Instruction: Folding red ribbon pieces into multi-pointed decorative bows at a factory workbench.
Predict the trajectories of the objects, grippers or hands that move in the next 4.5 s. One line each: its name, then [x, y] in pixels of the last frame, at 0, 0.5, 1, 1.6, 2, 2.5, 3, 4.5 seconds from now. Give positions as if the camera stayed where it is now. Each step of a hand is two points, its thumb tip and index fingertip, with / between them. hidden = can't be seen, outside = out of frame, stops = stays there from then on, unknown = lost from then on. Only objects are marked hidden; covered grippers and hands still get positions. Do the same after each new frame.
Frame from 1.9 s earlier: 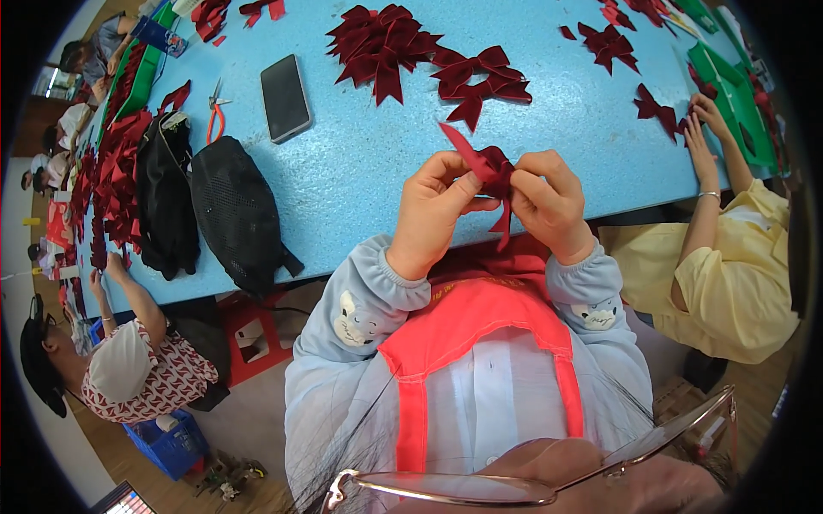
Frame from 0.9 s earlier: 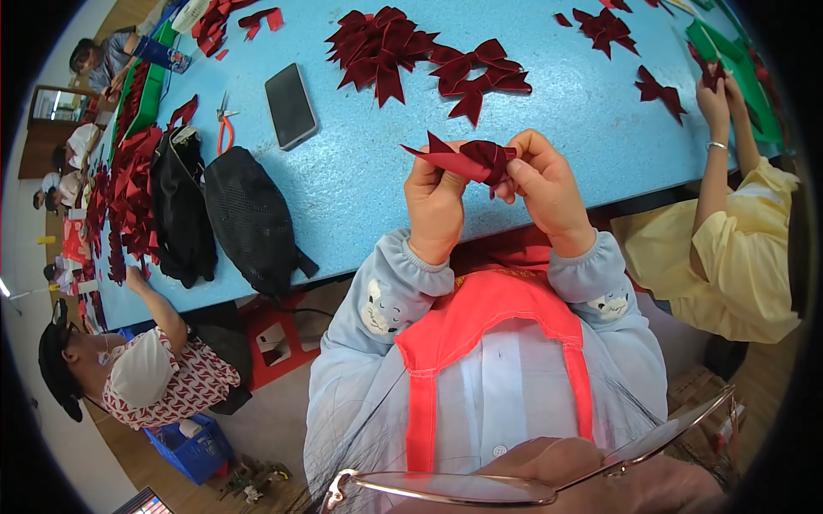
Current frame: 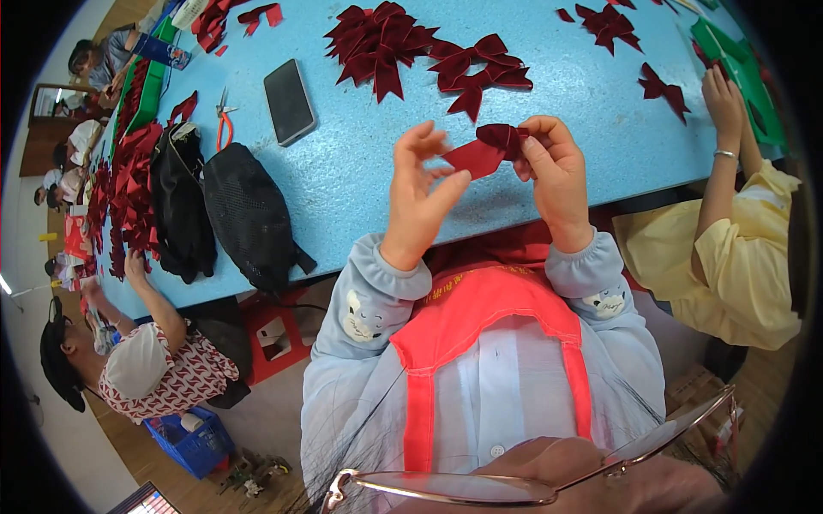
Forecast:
dark red velvet ribbon bow: [495, 145] [494, 147] [495, 153] [498, 151] [493, 153] [491, 156] [492, 156] [502, 185]
left hand: [476, 175]/[453, 138] [471, 169]/[484, 157] [479, 162]/[487, 152] [471, 160]/[480, 151] [474, 152]/[478, 145] [479, 163]/[482, 149] [482, 168]/[479, 150] [495, 197]/[492, 170]
right hand: [529, 138]/[526, 131] [518, 147]/[516, 129] [515, 153]/[511, 137] [522, 147]/[516, 129] [519, 154]/[516, 132] [515, 163]/[516, 151] [517, 159]/[517, 151] [522, 178]/[525, 171]

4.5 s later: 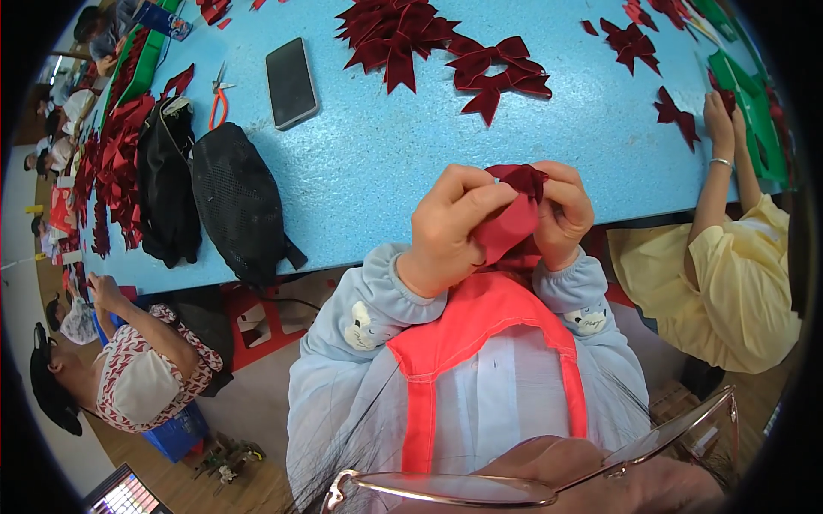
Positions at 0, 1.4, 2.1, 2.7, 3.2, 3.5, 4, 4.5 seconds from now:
dark red velvet ribbon bow: [514, 197] [478, 159] [480, 172] [500, 159] [494, 160] [490, 169] stops
left hand: [507, 209]/[509, 182] [471, 175]/[474, 159] [472, 181]/[483, 166] [474, 178]/[489, 151] [481, 179]/[484, 163] [485, 177]/[484, 180] [482, 178]/[483, 179] [484, 182]/[477, 170]
right hand: [533, 190]/[538, 184] [510, 173]/[514, 161] [510, 175]/[502, 170] [528, 160]/[521, 151] [515, 165]/[516, 159] [508, 171]/[513, 165] [516, 169]/[520, 163] [501, 185]/[508, 170]

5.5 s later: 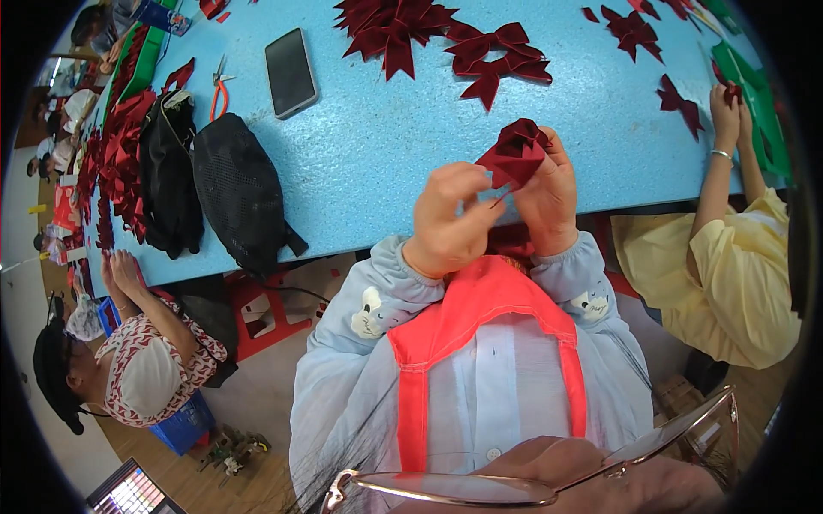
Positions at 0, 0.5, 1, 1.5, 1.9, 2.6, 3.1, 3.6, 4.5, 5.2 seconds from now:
dark red velvet ribbon bow: [517, 152] [508, 153] [500, 146] [502, 154] [492, 145] [487, 151] [499, 166] [500, 157] [499, 148] [517, 167]
left hand: [498, 191]/[496, 185] [491, 164]/[484, 156] [487, 162]/[484, 148] [480, 159]/[481, 146] [488, 171]/[492, 155] [479, 157]/[476, 160] [485, 166]/[480, 158] [461, 158]/[453, 150] [489, 165]/[495, 147] [498, 172]/[515, 167]
right hand: [538, 151]/[534, 132] [527, 162]/[525, 145] [510, 163]/[517, 134] [517, 165]/[514, 152] [521, 156]/[520, 148] [517, 136]/[516, 141] [531, 154]/[527, 152] [538, 155]/[532, 149] [533, 142]/[524, 129] [540, 146]/[538, 138]

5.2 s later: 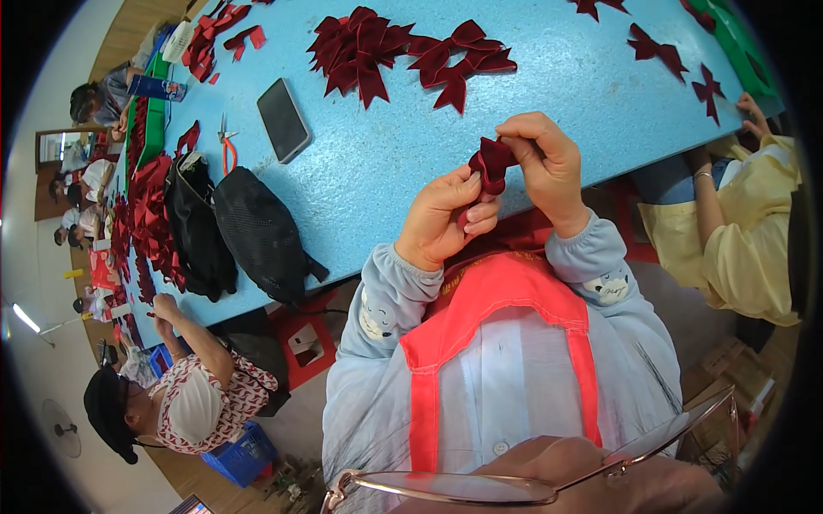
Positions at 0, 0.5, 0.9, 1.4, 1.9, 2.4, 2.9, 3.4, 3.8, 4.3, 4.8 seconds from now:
left hand: [473, 173]/[490, 164] [480, 165]/[486, 154] [486, 179]/[485, 163] [487, 176]/[491, 166] [491, 172]/[482, 152] [492, 175]/[488, 159] [478, 164]/[485, 162] [483, 164]/[490, 164] [477, 160]/[485, 164] [467, 155]/[476, 159] [481, 174]/[484, 163]
right hand: [511, 138]/[505, 131] [512, 167]/[513, 148] [512, 174]/[509, 147] [516, 171]/[513, 163] [509, 165]/[516, 163] [501, 166]/[500, 157] [498, 166]/[493, 166] [511, 165]/[504, 165] [510, 170]/[501, 169] [494, 168]/[488, 161] [498, 176]/[495, 167]

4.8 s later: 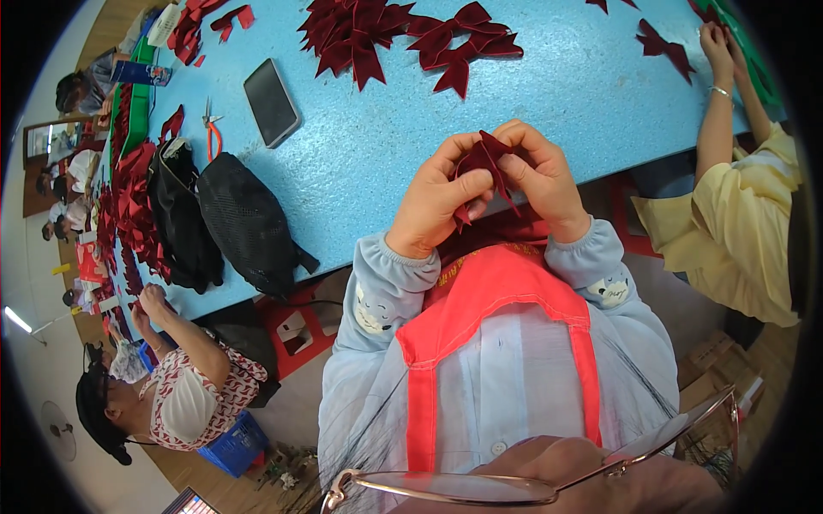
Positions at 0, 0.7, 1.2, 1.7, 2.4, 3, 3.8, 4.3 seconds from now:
dark red velvet ribbon bow: [484, 159] [507, 163] [511, 169] [504, 183] [509, 180] [480, 161] [484, 168] [498, 174]
left hand: [486, 162]/[488, 150] [481, 170]/[472, 140] [477, 188]/[479, 166] [486, 192]/[481, 163] [494, 191]/[498, 157] [461, 146]/[486, 149] [471, 149]/[499, 155] [487, 159]/[505, 164]
right hand: [503, 164]/[501, 155] [528, 172]/[541, 165] [533, 171]/[545, 170] [526, 180]/[539, 178] [523, 177]/[522, 162] [505, 154]/[496, 142] [514, 158]/[506, 150] [514, 164]/[515, 152]

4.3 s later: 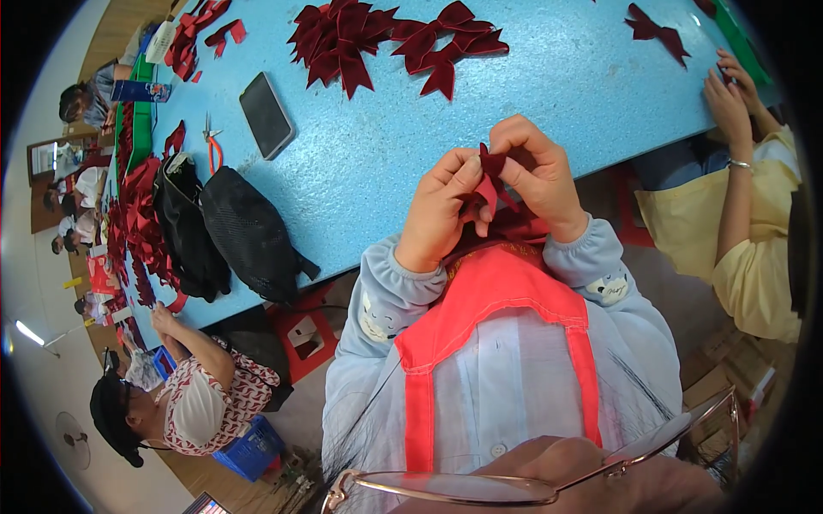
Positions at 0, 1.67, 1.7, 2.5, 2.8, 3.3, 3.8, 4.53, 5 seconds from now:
dark red velvet ribbon bow: [486, 176] [503, 116] [500, 116] [471, 81] [474, 86] [469, 91] [456, 112] [449, 129] [435, 110]
left hand: [474, 162]/[493, 164] [481, 150]/[466, 128] [480, 148]/[464, 125] [450, 107]/[443, 93] [453, 106]/[448, 90] [441, 108]/[441, 94] [432, 119]/[426, 105] [425, 134]/[419, 113] [415, 126]/[410, 106]
right hand: [501, 164]/[502, 153] [527, 99]/[522, 82] [524, 98]/[519, 81] [505, 76]/[502, 67] [506, 76]/[502, 65] [506, 84]/[503, 65] [494, 106]/[499, 78] [475, 107]/[475, 89] [464, 94]/[451, 82]

